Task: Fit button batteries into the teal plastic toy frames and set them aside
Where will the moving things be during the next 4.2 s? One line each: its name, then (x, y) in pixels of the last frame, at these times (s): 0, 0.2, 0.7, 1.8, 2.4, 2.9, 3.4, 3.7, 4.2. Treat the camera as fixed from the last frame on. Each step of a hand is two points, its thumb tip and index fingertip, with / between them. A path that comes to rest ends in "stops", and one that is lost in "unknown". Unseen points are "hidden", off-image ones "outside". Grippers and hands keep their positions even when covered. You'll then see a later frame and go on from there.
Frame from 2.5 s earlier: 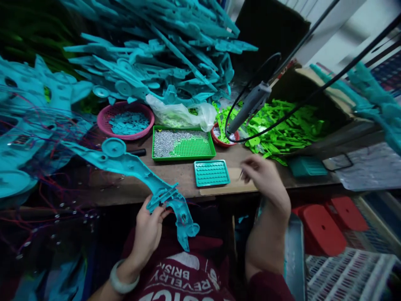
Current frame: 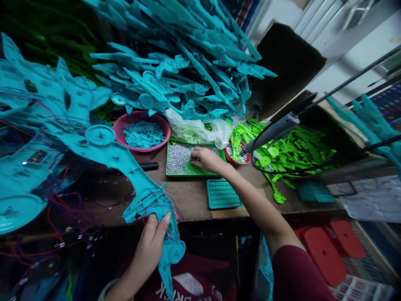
teal plastic toy frame: (138, 177) (142, 165) (156, 164) (169, 160) (190, 158) (184, 157) (191, 161) (197, 162) (192, 158)
left hand: (172, 213)/(172, 217) (174, 205)/(177, 208) (181, 207)/(182, 203) (193, 219)/(194, 197) (206, 218)/(198, 185) (205, 212)/(200, 184) (209, 208)/(197, 182) (215, 208)/(208, 187) (205, 216)/(196, 183)
right hand: (192, 162)/(192, 163) (193, 164)/(192, 166) (196, 159)/(195, 162) (199, 219)/(195, 219) (206, 220)/(202, 217) (218, 208)/(214, 204) (215, 203)/(212, 201) (223, 203)/(219, 202) (214, 214)/(209, 215)

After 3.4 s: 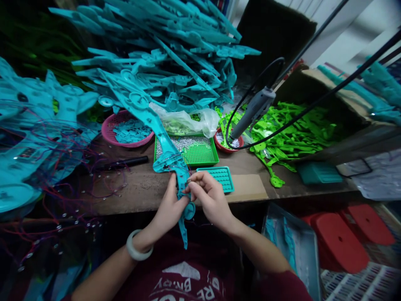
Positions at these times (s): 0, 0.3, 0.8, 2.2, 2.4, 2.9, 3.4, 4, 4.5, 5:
teal plastic toy frame: (168, 149) (171, 149) (170, 146) (144, 150) (141, 152) (133, 150) (134, 153) (143, 154) (141, 155) (158, 150)
left hand: (191, 192)/(182, 170) (194, 191)/(191, 173) (186, 200)/(180, 171) (177, 198)/(175, 180) (174, 198)/(171, 181) (166, 198)/(164, 183) (167, 198)/(165, 181) (172, 199)/(172, 183) (171, 200)/(169, 185) (183, 199)/(182, 183)
right hand: (188, 184)/(187, 183) (193, 183)/(191, 183) (192, 196)/(189, 198) (185, 173)/(179, 169) (181, 151)/(179, 153) (185, 148)/(180, 149) (196, 152)/(190, 151) (189, 152)/(186, 154) (196, 154)/(193, 152) (205, 160)/(205, 163)

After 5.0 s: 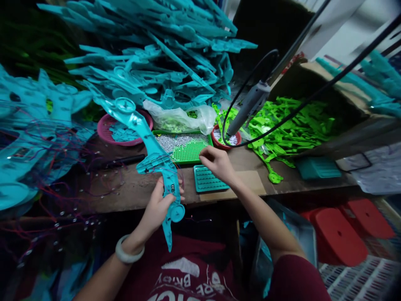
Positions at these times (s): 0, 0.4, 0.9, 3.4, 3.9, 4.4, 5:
teal plastic toy frame: (153, 148) (164, 148) (181, 152) hidden hidden hidden hidden
left hand: (178, 196)/(178, 181) (184, 198)/(185, 177) (188, 206)/(192, 185) unknown
right hand: (200, 157)/(201, 160) (189, 192)/(181, 193) (188, 198)/(191, 201) (182, 223)/(184, 209) (350, 164)/(351, 167) unknown

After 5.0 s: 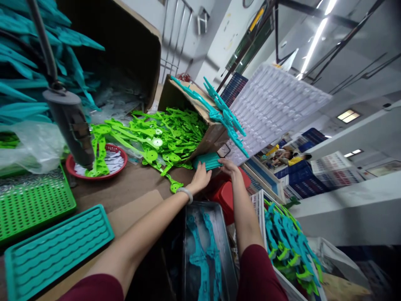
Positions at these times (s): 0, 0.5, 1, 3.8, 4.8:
teal plastic toy frame: (198, 253) (198, 253) hidden (208, 256) (155, 260)
empty teal ridged tray: (208, 161) (183, 188) (66, 242) (208, 164) (208, 164)
teal tray of button batteries: hidden (183, 197) (63, 254) (56, 248) (56, 248)
left hand: (212, 170)/(207, 162) (177, 193)/(179, 188) outside/(26, 273) unknown
right hand: (216, 157)/(214, 158) (193, 194)/(189, 185) (91, 232)/(90, 235) (207, 285)/(208, 271) (209, 275)/(213, 260)

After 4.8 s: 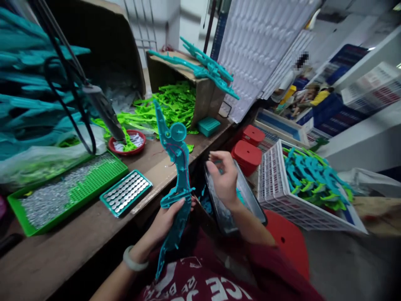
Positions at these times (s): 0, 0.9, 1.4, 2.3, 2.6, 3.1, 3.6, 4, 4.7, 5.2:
teal plastic toy frame: (182, 180) (132, 186) (162, 179) (178, 187) (150, 180) (126, 189) (100, 207) (71, 226) (109, 201) (114, 200)
left hand: (185, 198)/(192, 198) (146, 205)/(151, 198) (166, 188)/(165, 177) (182, 207)/(182, 212) (163, 197)/(161, 197) unknown
right hand: (209, 165)/(210, 159) (240, 159)/(243, 160) (255, 180)/(257, 178) (199, 172)/(196, 172) (215, 176)/(214, 178) (169, 206)/(167, 205) (174, 205)/(172, 207) (153, 226)/(151, 233) (156, 219)/(158, 227) (147, 223)/(145, 228)

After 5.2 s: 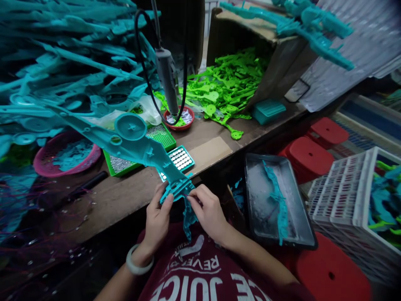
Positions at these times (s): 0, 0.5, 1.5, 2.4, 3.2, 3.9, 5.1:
teal plastic toy frame: (166, 167) (166, 166) (150, 176) (151, 174) (155, 165) (147, 163) (166, 162)
left hand: (170, 194)/(167, 182) (173, 196)/(168, 183) (168, 188)/(157, 186) (168, 192)/(160, 185) (174, 185)/(169, 182) (176, 191)/(183, 190) (190, 209)/(189, 205)
right hand: (190, 197)/(188, 201) (191, 194)/(190, 197) (175, 196)/(172, 192) (160, 173)/(159, 174) (159, 168)/(164, 170) (196, 137)/(199, 143) (211, 148)/(214, 152)

